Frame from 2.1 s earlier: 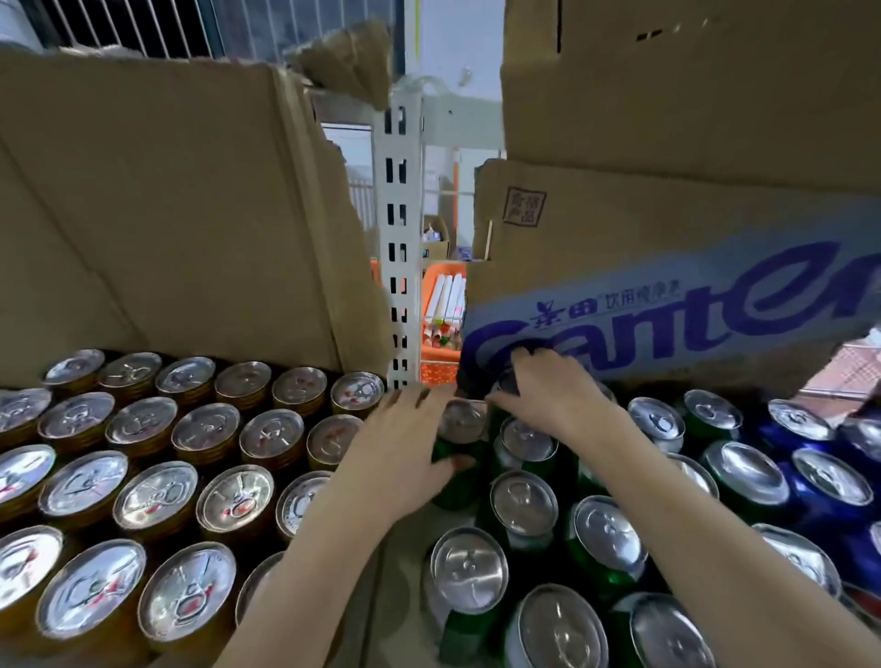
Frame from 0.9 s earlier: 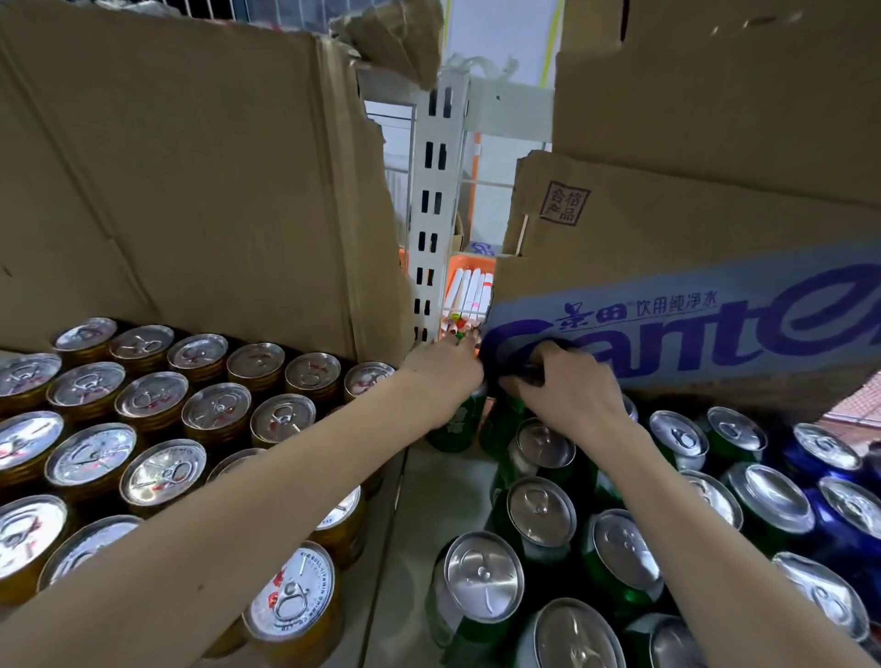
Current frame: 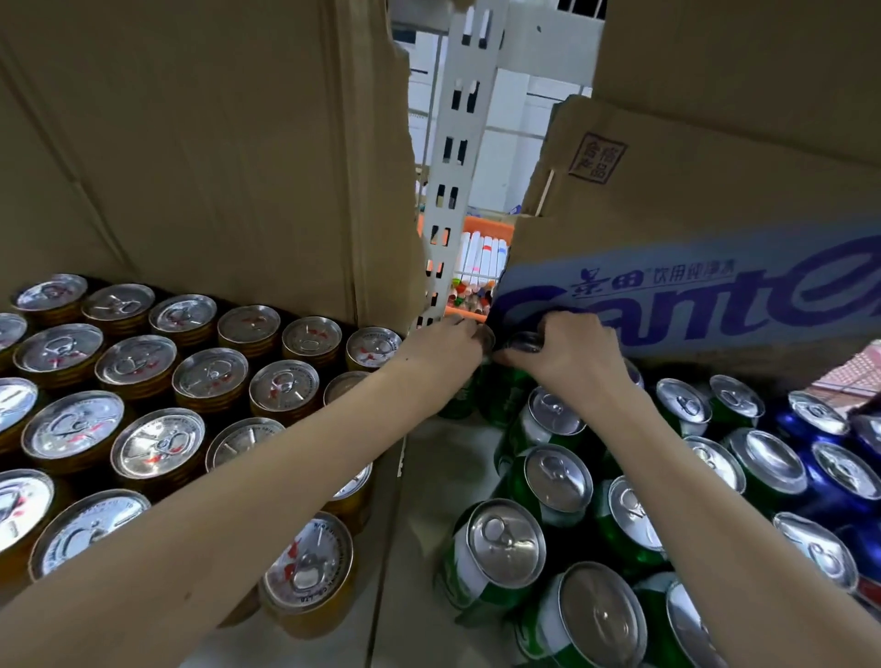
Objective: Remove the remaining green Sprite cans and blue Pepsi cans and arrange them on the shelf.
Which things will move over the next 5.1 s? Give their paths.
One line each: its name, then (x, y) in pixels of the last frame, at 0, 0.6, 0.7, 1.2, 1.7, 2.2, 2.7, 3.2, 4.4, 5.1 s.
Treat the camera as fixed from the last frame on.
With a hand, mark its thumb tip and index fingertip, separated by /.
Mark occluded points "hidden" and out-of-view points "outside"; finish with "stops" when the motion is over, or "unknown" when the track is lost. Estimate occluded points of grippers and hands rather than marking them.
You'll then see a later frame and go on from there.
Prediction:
green Sprite can: (465, 386) (461, 356) stops
green Sprite can: (511, 377) (526, 369) (528, 368) (541, 361) stops
green Sprite can: hidden (613, 381) (613, 381) (617, 384) (666, 379) (621, 428) (628, 428) (609, 432) (613, 352) (600, 369)
green Sprite can: hidden (679, 407) (679, 407) (676, 405) (665, 400) (668, 403) (666, 404) (665, 400) (664, 384) (649, 384)
left hand: (451, 354)/(482, 323) (587, 378)/(593, 339) (589, 387)/(609, 353) (593, 365)/(638, 352) (630, 415)/(655, 327) (592, 470)/(584, 366) (696, 456)/(596, 363) (687, 447)/(664, 336) (628, 374)/(591, 323) (598, 376)/(579, 357)
right hand: (491, 345)/(539, 344) (665, 391)/(661, 366) (667, 401)/(659, 379) (662, 407)/(661, 380) (660, 399)/(663, 387) (656, 409)/(658, 380) (656, 409)/(658, 379) (655, 408)/(655, 375) (665, 369)/(642, 326) (642, 388)/(646, 363)

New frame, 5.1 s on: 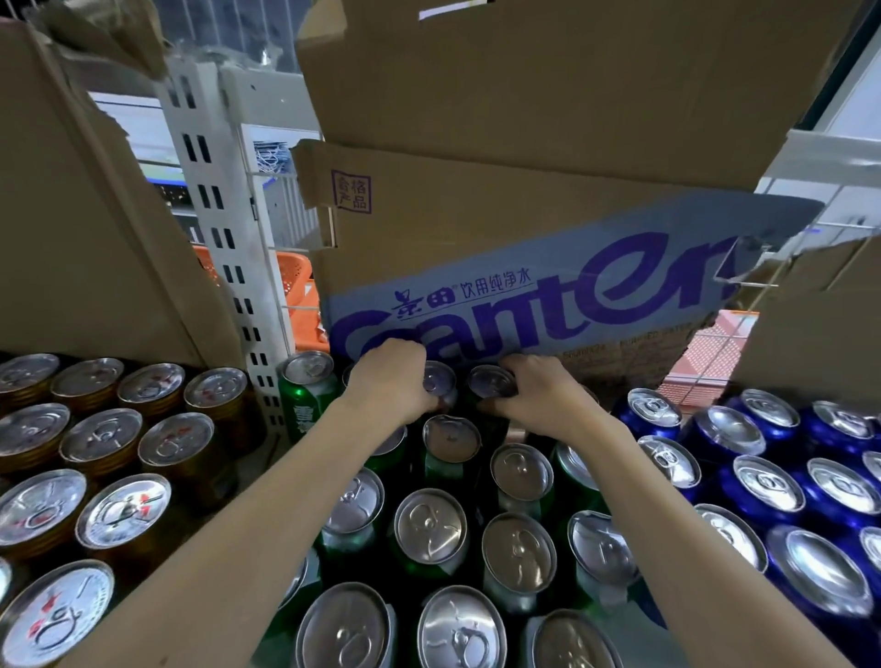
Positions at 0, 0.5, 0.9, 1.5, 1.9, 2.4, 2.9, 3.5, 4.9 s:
green Sprite can: hidden (562, 410) (562, 402) (568, 389) (548, 404) (544, 395) (545, 404) stops
green Sprite can: (387, 449) (387, 449) (387, 449) (387, 449) (387, 449) (387, 449) (371, 444) (257, 423) (272, 443)
green Sprite can: (452, 452) (467, 445) (461, 448) (460, 453) (459, 450) (460, 449) (449, 445) (402, 428) (344, 446)
left hand: (435, 393)/(416, 375) (509, 447)/(481, 411) (485, 453)/(483, 397) (478, 453)/(480, 400) (477, 448)/(479, 400) (476, 450)/(479, 387) (413, 463)/(382, 427) (326, 385)/(303, 362) (285, 437)/(301, 396)
right hand: (478, 400)/(490, 375) (545, 394)/(567, 367) (548, 403)/(562, 378) (555, 406)/(552, 353) (520, 388)/(557, 364) (504, 384)/(533, 370) (422, 467)/(443, 421) (386, 423)/(395, 371) (335, 433)/(362, 402)

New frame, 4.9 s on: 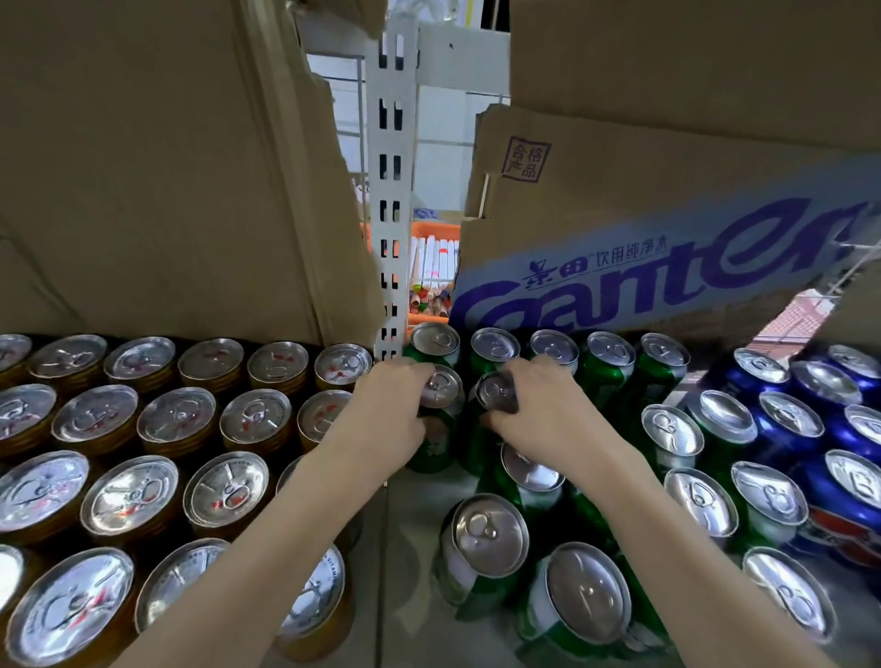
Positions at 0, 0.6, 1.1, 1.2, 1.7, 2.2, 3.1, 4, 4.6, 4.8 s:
green Sprite can: (435, 417) (438, 410) (433, 398) stops
green Sprite can: (490, 417) (501, 411) (502, 401) stops
green Sprite can: (523, 478) (523, 478) (524, 488) (518, 496) (513, 494) (515, 498) (509, 495) (506, 489) (514, 470) (514, 470)
green Sprite can: (482, 554) (482, 554) (468, 551) (449, 535) (438, 494) (445, 502) (437, 491) (442, 483) (430, 466) (430, 466)
green Sprite can: (575, 606) (575, 606) (575, 606) (575, 606) (575, 606) (575, 606) (575, 606) (575, 606) (566, 621) (540, 626)
left hand: (429, 411)/(435, 371) (489, 451)/(467, 375) (473, 538)/(484, 456) (440, 518)/(463, 429) (438, 480)/(463, 392) (471, 515)/(472, 412) (444, 498)/(467, 402) (469, 508)/(466, 411) (630, 644)/(594, 516) (584, 650)/(554, 530)
right hand: (484, 405)/(498, 374) (495, 432)/(521, 412) (493, 478)/(522, 450) (498, 480)/(506, 432) (505, 470)/(504, 430) (509, 476)/(493, 414) (513, 510)/(502, 415) (506, 497)/(514, 397) (652, 606)/(652, 543) outside/(627, 538)

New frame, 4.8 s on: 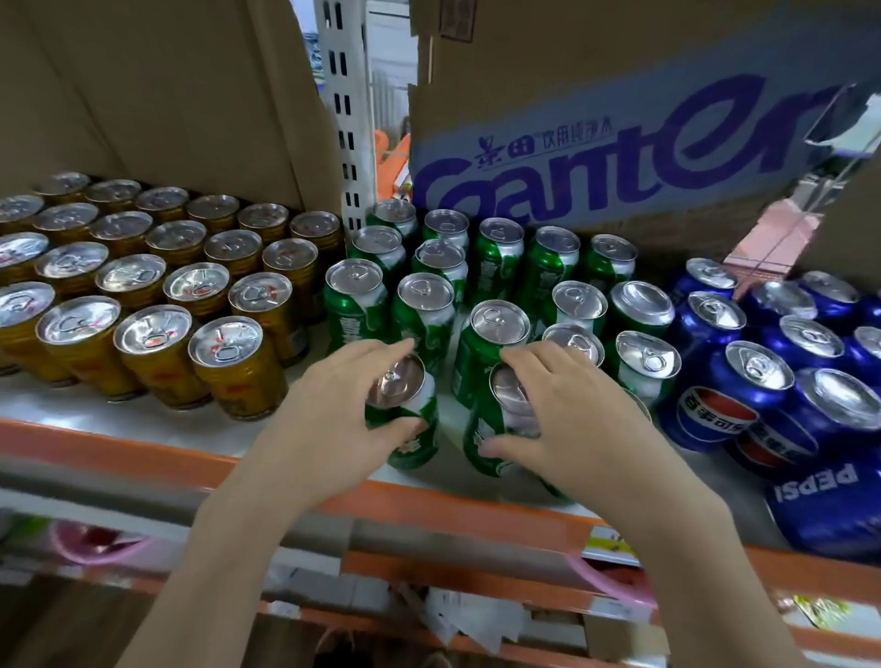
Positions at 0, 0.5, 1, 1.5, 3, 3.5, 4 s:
green Sprite can: (493, 340) (493, 340) (493, 340) (493, 340) (497, 289) (503, 270) (497, 298)
green Sprite can: (570, 348) (570, 348) (570, 348) (570, 348) (559, 307) (626, 181) (590, 196)
green Sprite can: (405, 409) (342, 383) (334, 367) (338, 362) (322, 352) stops
green Sprite can: (501, 419) (409, 395) (362, 380) (354, 371) (417, 341) stops
left hand: (423, 415)/(418, 325) (347, 388)/(382, 311) (335, 369)/(366, 292) (335, 361)/(366, 294) (516, 300)/(529, 233) (513, 272)/(510, 229) (504, 304)/(513, 255)
right hand: (459, 437)/(485, 348) (397, 396)/(399, 305) (380, 375)/(374, 290) (378, 367)/(375, 286) (544, 313)/(548, 243) (615, 198)/(623, 104) (592, 210)/(561, 147)

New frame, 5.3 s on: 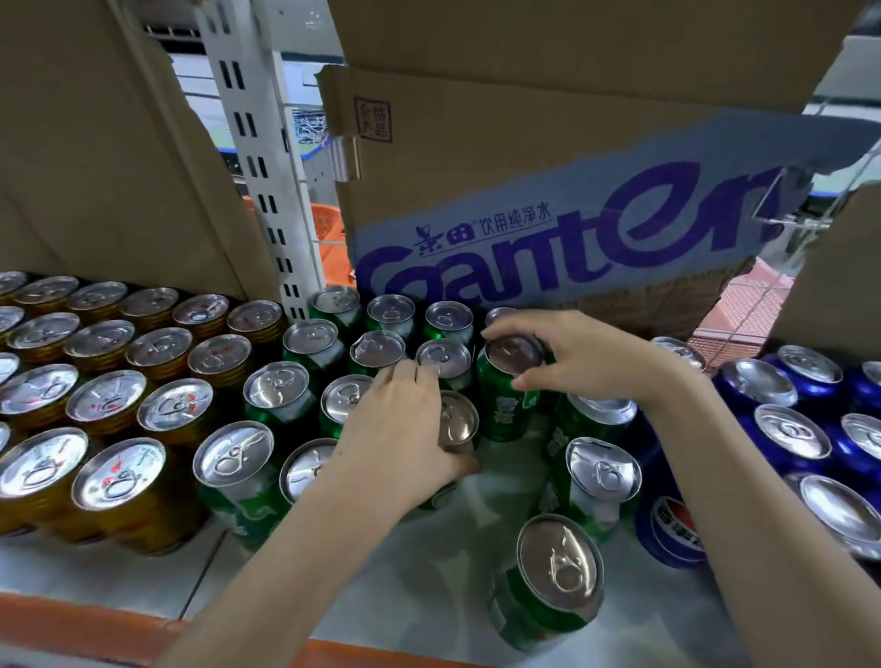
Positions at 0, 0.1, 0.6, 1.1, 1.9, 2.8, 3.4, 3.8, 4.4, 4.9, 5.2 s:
green Sprite can: (447, 443) (442, 442) (433, 448) (439, 451) (429, 423) stops
green Sprite can: (595, 419) (595, 419) hidden hidden (587, 406) (602, 377) (521, 557) (500, 602) (484, 544) (475, 531) (483, 492)
green Sprite can: (546, 581) (546, 581) (546, 581) (546, 581) (546, 581) (481, 538) (423, 564) (406, 565) (400, 542) (406, 543) (405, 547)
left hand: (494, 452)/(448, 373) (487, 454)/(456, 360) (461, 453)/(453, 370) (477, 450)/(433, 392) (578, 490)/(551, 399) (533, 576)/(507, 446) (469, 577)/(453, 463) (441, 578)/(465, 446) (434, 553)/(450, 430) (433, 551)/(440, 449) (437, 545)/(447, 431)
right hand: (508, 378)/(472, 327) (506, 389)/(470, 338) (490, 391)/(506, 321) (493, 392)/(505, 347) (567, 407)/(584, 355) (577, 361)/(610, 285) (495, 587)/(582, 528) (482, 636)/(540, 592) (451, 561)/(506, 488) (456, 554)/(490, 438) (480, 509)/(491, 406)

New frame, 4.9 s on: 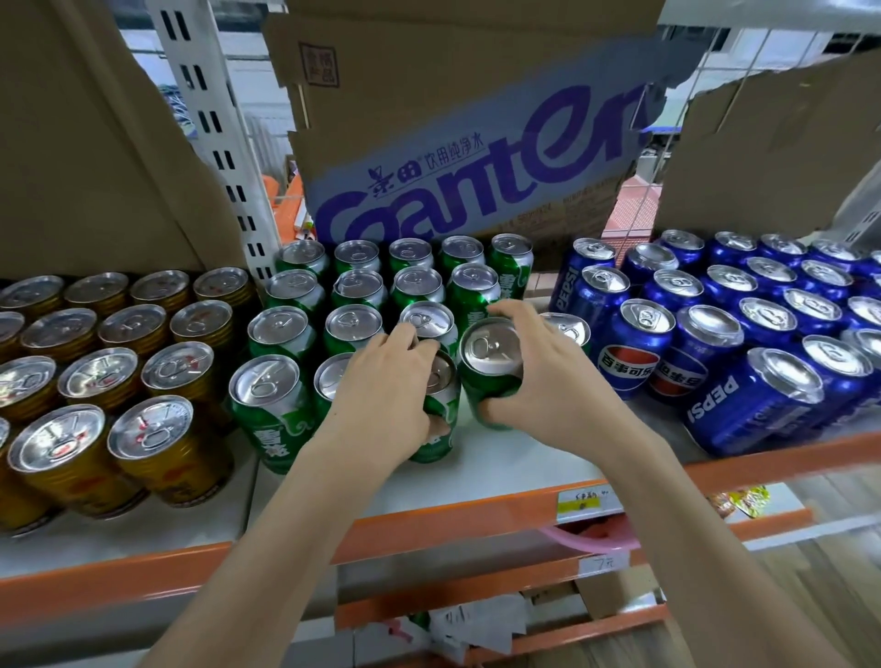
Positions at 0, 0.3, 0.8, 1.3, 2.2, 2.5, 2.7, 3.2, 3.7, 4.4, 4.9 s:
green Sprite can: (491, 369) (483, 359) (482, 342) (487, 343) (496, 350) (500, 345) (504, 343) (511, 338) (512, 330) stops
green Sprite can: (564, 332) (564, 332) (564, 332) (549, 362) (536, 310) (534, 309) (530, 309) (528, 307) (540, 287) (540, 296) (540, 296)
green Sprite can: (435, 406) (438, 405) (442, 396) (445, 400) (472, 397) (472, 397) (472, 397) (472, 397) (472, 397) (451, 394) (568, 378)
left hand: (453, 415)/(439, 341) (457, 408)/(444, 324) (462, 397)/(455, 309) (472, 412)/(448, 337) (508, 353)/(489, 308) (505, 349)/(492, 296) (505, 346)/(495, 295) (510, 347)/(503, 283) (457, 327)/(434, 295) (400, 359)/(372, 341) (462, 336)/(440, 296)
right hand: (476, 401)/(483, 312) (480, 379)/(471, 303) (475, 363)/(464, 282) (513, 337)/(538, 267) (527, 300)/(504, 257) (525, 319)/(505, 259) (523, 318)/(501, 260) (517, 313)/(502, 252) (488, 304)/(482, 270) (411, 408)/(417, 334) (534, 378)/(548, 334)

